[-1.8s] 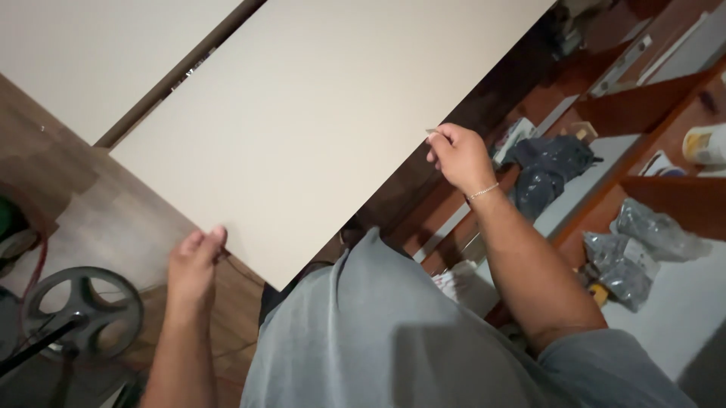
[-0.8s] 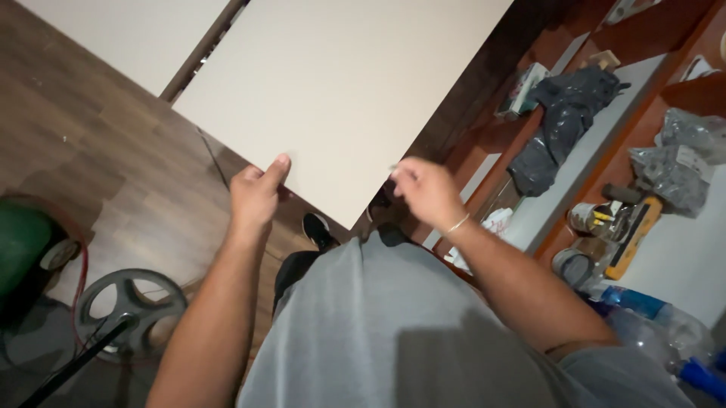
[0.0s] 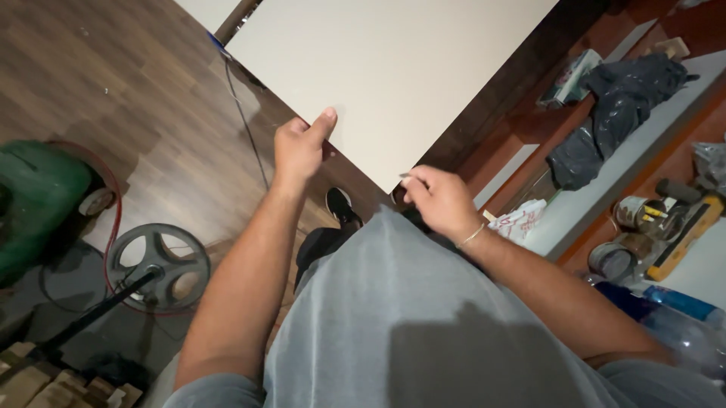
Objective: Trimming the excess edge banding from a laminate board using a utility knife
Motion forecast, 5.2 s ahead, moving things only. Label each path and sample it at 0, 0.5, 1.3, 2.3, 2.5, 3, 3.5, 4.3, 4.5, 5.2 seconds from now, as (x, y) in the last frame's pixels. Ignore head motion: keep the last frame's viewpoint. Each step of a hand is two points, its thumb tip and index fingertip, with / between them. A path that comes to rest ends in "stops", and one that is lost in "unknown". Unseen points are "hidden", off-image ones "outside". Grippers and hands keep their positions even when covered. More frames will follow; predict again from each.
beige laminate board: (391, 51) (396, 59) outside outside outside outside stops
black and orange utility knife: (407, 177) (390, 199) (484, 177) (517, 92) (503, 116) (511, 147) (554, 107) outside outside outside
left hand: (331, 115)/(327, 135) (329, 115)/(325, 136) (328, 159)/(314, 144) (325, 131)/(302, 125) (323, 98)/(315, 101) (266, 98)/(302, 96) (364, 106)/(335, 106) (455, 24)/outside (521, 3)/outside outside
right hand: (405, 183)/(400, 186) (392, 201)/(386, 206) (474, 111)/(466, 115) (497, 7)/(485, 31) (485, 34)/(476, 55) (500, 81)/(486, 92) (551, 29)/(533, 52) (573, 19)/(574, 23) outside outside

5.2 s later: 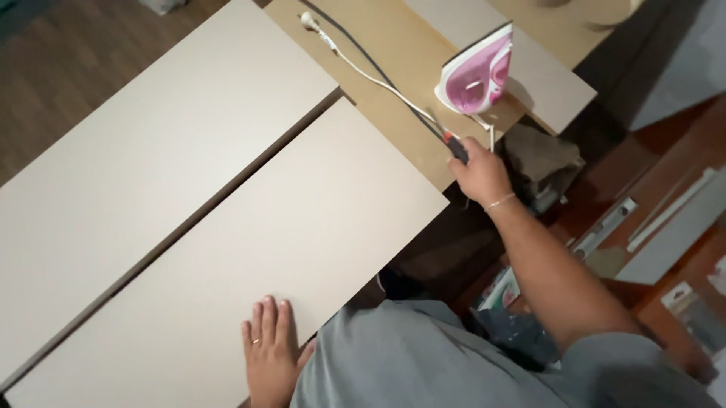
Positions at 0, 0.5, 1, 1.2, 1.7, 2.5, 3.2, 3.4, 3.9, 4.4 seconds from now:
beige laminate board: (233, 289) (233, 289) (250, 294) (252, 294) (248, 303) (261, 281) (261, 281) (261, 281) (245, 305) (224, 290)
black and orange utility knife: (453, 143) (437, 146) stops
left hand: (315, 341)/(281, 304) (296, 335)/(294, 316) outside outside (256, 383)/(269, 379) outside (230, 277)/(197, 255) (169, 335)/(128, 322) outside outside
right hand: (452, 160)/(458, 152) (405, 237)/(399, 199) (445, 197)/(442, 197) (444, 205)/(444, 214) (422, 232)/(424, 241) (407, 188)/(414, 151) (307, 227)/(298, 191) (344, 188)/(345, 152) (399, 150)/(424, 162) (421, 138)/(432, 146)

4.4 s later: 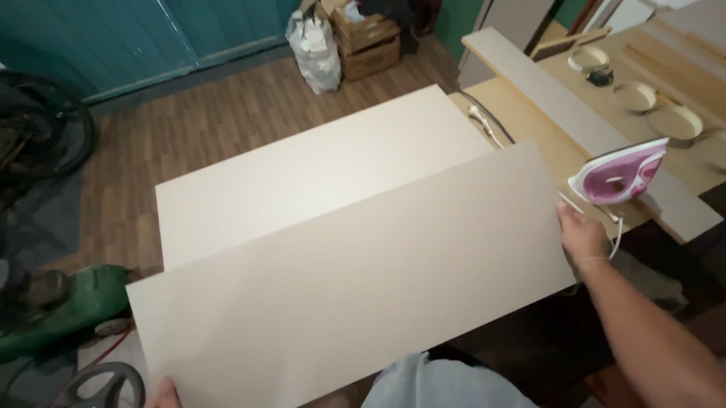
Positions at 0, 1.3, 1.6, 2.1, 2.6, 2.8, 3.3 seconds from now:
beige laminate board: (363, 278) (336, 177) (336, 178) (336, 166) (331, 166) (332, 173) (333, 174)
left hand: (161, 366)/(181, 392) (165, 245)/(161, 279) (164, 245)/(160, 278) (168, 244)/(142, 273) (215, 294)/(180, 269) (203, 305)/(175, 283) (197, 308)/(172, 288)
right hand: (562, 204)/(563, 217) (477, 114)/(490, 131) (473, 117)/(487, 134) (470, 117)/(494, 127) (489, 173)/(484, 132) stops

